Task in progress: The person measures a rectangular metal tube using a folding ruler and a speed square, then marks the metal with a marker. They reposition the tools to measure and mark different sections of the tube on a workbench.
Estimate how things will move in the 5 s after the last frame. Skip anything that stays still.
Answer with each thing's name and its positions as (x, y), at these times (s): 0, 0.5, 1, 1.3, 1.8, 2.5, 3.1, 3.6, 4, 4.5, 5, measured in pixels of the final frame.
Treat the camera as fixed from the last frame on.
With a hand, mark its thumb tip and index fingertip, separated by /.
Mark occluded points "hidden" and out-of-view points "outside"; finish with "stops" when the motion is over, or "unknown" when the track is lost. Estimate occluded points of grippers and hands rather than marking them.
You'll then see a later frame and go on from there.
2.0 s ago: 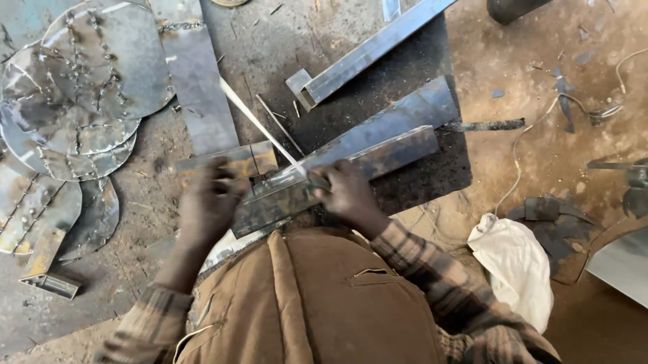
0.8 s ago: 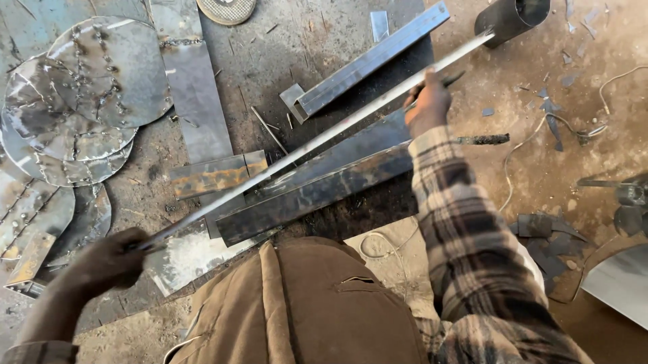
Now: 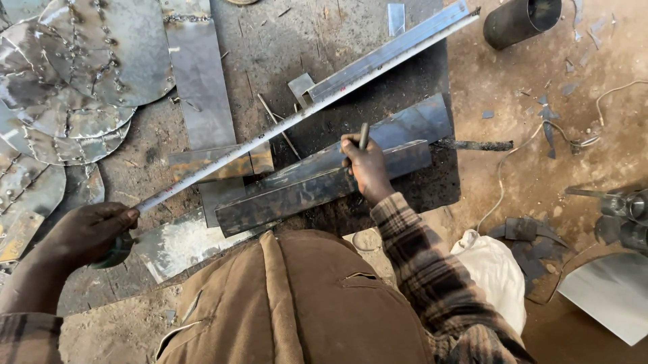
green tape measure: (113, 250) (119, 239) (149, 219) (158, 215) stops
marker pen: (363, 138) (361, 141) (304, 152) (303, 155) (300, 163) (279, 144) (300, 129) (310, 123) (310, 122) (311, 122) (304, 129)
left hand: (136, 214)/(126, 236) (136, 204)/(134, 218) (165, 187)/(159, 192) (171, 183)/(167, 190) (172, 184)/(172, 186) (172, 183)/(172, 188) (172, 183)/(173, 185) (171, 182)/(174, 187) (171, 182)/(173, 185) (168, 182)/(169, 185) (167, 181)/(168, 182)
right hand: (343, 143)/(343, 141) (342, 147)/(345, 144) (302, 162)/(298, 152) (295, 165)/(295, 168) (288, 164)/(287, 148) (283, 158)/(279, 139) (305, 141)/(302, 123) (315, 135)/(312, 118) (316, 136)/(314, 119) (315, 137)/(314, 119) (310, 151)/(308, 130)

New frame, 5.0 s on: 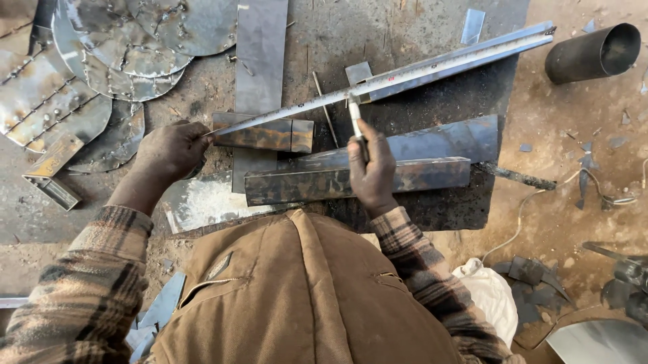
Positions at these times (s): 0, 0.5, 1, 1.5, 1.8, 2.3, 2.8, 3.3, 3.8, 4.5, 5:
green tape measure: (192, 167) (195, 167) (194, 170) (194, 167) (193, 167) (192, 167) (191, 166) (191, 169) (199, 205) (181, 193) (159, 154)
marker pen: (356, 119) (348, 135) (347, 135) (344, 136) (343, 136) (343, 135) (344, 135) (347, 135) stops
left hand: (208, 138)/(207, 139) (211, 139)/(208, 141) (207, 142)/(208, 145) (207, 141)/(209, 143) (207, 141)/(208, 144) (208, 141)/(207, 143) (205, 141)/(206, 144) (209, 143)/(206, 149) (230, 193)/(227, 198) (217, 187)/(212, 161) (246, 150)/(235, 118)
right hand: (356, 143)/(360, 121) (345, 158)/(339, 146) (341, 157)/(336, 148) (339, 156)/(333, 148) (339, 155)/(332, 147) (338, 155)/(332, 146) (338, 156)/(334, 147) (341, 156)/(338, 149) (341, 158)/(340, 154) (342, 158)/(338, 150) (343, 156)/(339, 149)

